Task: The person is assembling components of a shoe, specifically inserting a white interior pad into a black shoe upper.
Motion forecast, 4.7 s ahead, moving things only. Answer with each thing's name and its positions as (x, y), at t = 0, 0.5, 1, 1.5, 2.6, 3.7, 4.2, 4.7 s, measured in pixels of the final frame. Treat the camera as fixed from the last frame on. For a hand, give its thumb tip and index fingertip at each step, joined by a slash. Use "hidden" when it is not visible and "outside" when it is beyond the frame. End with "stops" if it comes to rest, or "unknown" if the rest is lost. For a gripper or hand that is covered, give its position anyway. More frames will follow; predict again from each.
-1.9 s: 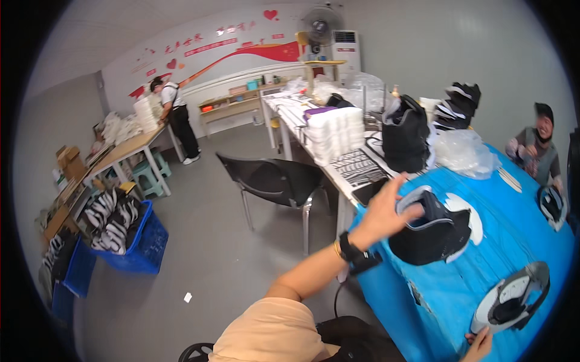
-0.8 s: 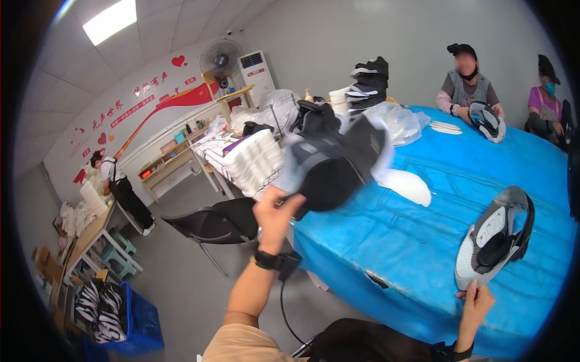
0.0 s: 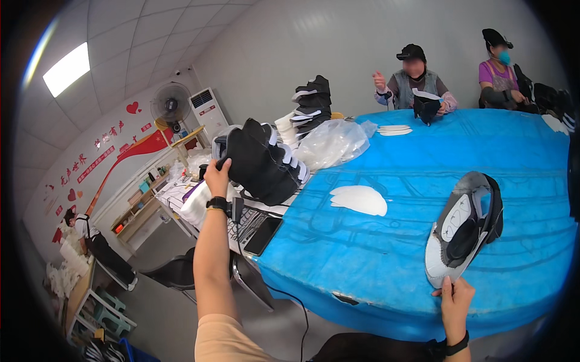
black shoe upper with grey lining: (246, 152) (250, 151) (253, 154) (247, 155) (277, 153) (267, 148) (272, 147) (272, 147)
black shoe upper with white toe lining: (464, 231) (464, 230) (465, 231) (467, 234) (463, 231) (462, 230) (460, 241) (454, 224)
left hand: (228, 157)/(219, 164) (238, 150)/(219, 147) (244, 160)/(221, 149) (217, 147)/(219, 148) (247, 158)/(250, 156) (253, 140)/(247, 135) (372, 193)/(362, 180) (370, 207)/(359, 191)
right hand: (448, 274)/(442, 279) (449, 277)/(445, 285) (446, 284)/(442, 296) (444, 291)/(440, 300) (440, 288)/(441, 292) (440, 280)/(442, 288) (437, 292)/(437, 293) (389, 270)/(386, 263)

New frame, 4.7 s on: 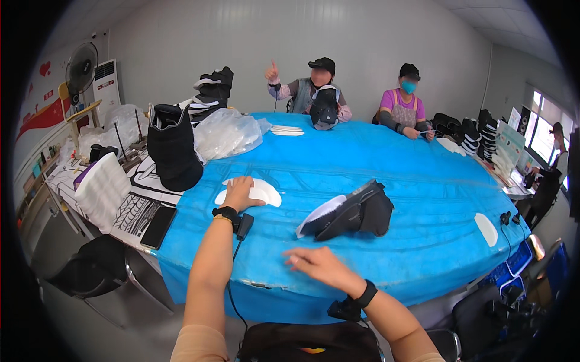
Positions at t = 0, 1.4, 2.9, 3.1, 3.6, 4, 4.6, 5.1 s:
black shoe upper with white toe lining: (352, 213) (352, 213) (353, 216) (351, 214) (321, 201) (315, 210) (304, 218) (304, 218)
white curved interior pad: (257, 191) (338, 287) (327, 185) (344, 192) (304, 173) (331, 187) (343, 205) (344, 205)
left hand: (261, 199)/(250, 183) (338, 310)/(337, 287) (327, 203)/(305, 182) (340, 221)/(313, 184) (311, 197)/(280, 169) (331, 207)/(314, 184) (343, 220)/(325, 205) (345, 220)/(328, 204)
right hand: (294, 256)/(288, 250) (333, 280)/(325, 287) (378, 175)/(369, 180) (382, 178)/(368, 189) (365, 185)/(361, 181) (358, 192)/(360, 183) (357, 192)/(344, 183) (359, 191)/(342, 183)

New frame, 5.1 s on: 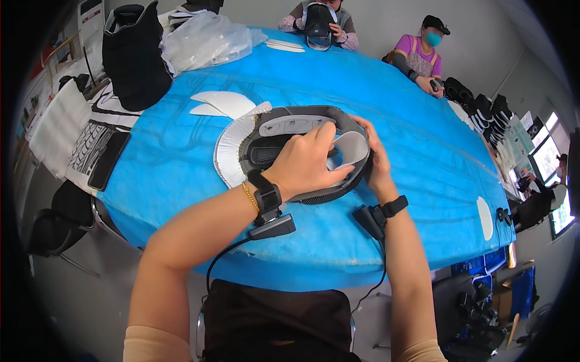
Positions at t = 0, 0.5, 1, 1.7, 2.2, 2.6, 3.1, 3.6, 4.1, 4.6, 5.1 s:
right hand: (374, 132)/(350, 116) (376, 130)/(353, 115) (374, 128)/(357, 115) (378, 130)/(358, 112) (377, 131)/(356, 113) (380, 129)/(359, 114) (381, 129)/(362, 114) (387, 126)/(360, 113) (388, 126)/(358, 113) (356, 151)/(354, 112) (358, 152)/(352, 112)

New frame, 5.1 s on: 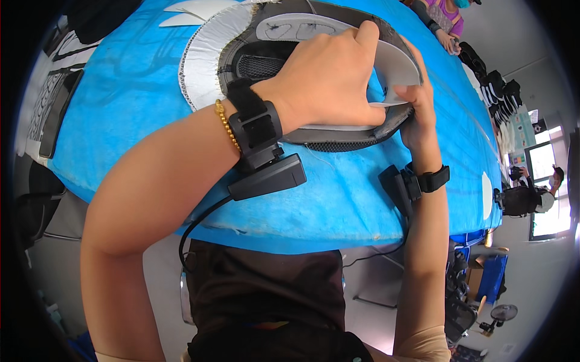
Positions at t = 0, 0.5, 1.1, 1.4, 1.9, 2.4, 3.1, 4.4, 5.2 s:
black shoe upper with white toe lining: (298, 72) (297, 73) (295, 72) (296, 70) (297, 68) (290, 49) (326, 7) outside (407, 34)
white curved interior pad: (400, 72) (396, 70) (396, 68) (397, 72) (398, 69) (397, 67) (389, 75) (351, 53) (359, 82)
left hand: (371, 100)/(365, 48) (373, 104)/(367, 30) (376, 111)/(389, 39) (371, 110)/(403, 45) (365, 100)/(405, 48) (346, 78)/(383, 70) (337, 67)/(353, 55) (308, 7)/(288, 12) (332, 34)/(318, 35)
right hand: (402, 89)/(395, 36) (402, 87)/(392, 38) (397, 86)/(392, 36) (400, 88)/(394, 37) (396, 88)/(391, 40) (394, 81)/(394, 44) (395, 61)/(396, 63) (379, 60)/(370, 66) (402, 76)/(407, 70)

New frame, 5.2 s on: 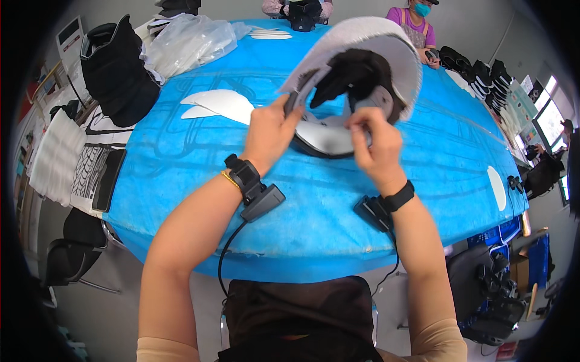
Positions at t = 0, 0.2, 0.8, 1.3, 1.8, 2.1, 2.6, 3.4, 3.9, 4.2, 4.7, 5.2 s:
black shoe upper with white toe lining: (352, 86) (380, 105) (385, 117) (375, 116) (368, 115) (365, 114) (365, 107) (322, 81) (347, 89) (361, 102) (358, 91) (361, 102)
white curved interior pad: (328, 138) (330, 151) (324, 154) (338, 158) (335, 157) (333, 156) (328, 155) (304, 126) (314, 131) (318, 135) (319, 123) (316, 122)
left hand: (301, 107)/(294, 110) (326, 122)/(312, 125) (327, 130)/(324, 122) (319, 131)/(312, 133) (318, 128)/(310, 139) (319, 128)/(311, 140) (325, 135)/(322, 147) (273, 105)/(270, 103) (289, 109)/(284, 104) (290, 120)/(287, 113) (297, 98)/(295, 106) (306, 105)/(304, 105)
right hand: (357, 121)/(358, 116) (342, 130)/(339, 124) (329, 141)/(332, 123) (323, 150)/(332, 137) (322, 150)/(333, 134) (321, 151)/(332, 136) (325, 149)/(332, 136) (334, 141)/(351, 156) (337, 132)/(347, 140) (341, 129)/(351, 119) (347, 124)/(351, 130) (347, 122)/(340, 135)

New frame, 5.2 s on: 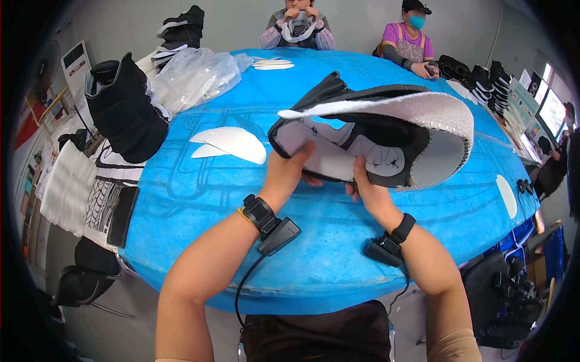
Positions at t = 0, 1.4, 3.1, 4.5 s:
black shoe upper with white toe lining: (367, 134) (361, 102) (306, 135) (304, 135)
white curved interior pad: (324, 157) (328, 152) (320, 181) (268, 181)
left hand: (314, 142)/(311, 141) (343, 177)/(320, 191) (325, 173)/(317, 153) (342, 181)/(342, 175)
right hand: (355, 156)/(348, 169) (372, 141)/(361, 170) (340, 174)/(348, 181) (381, 141)/(390, 158)

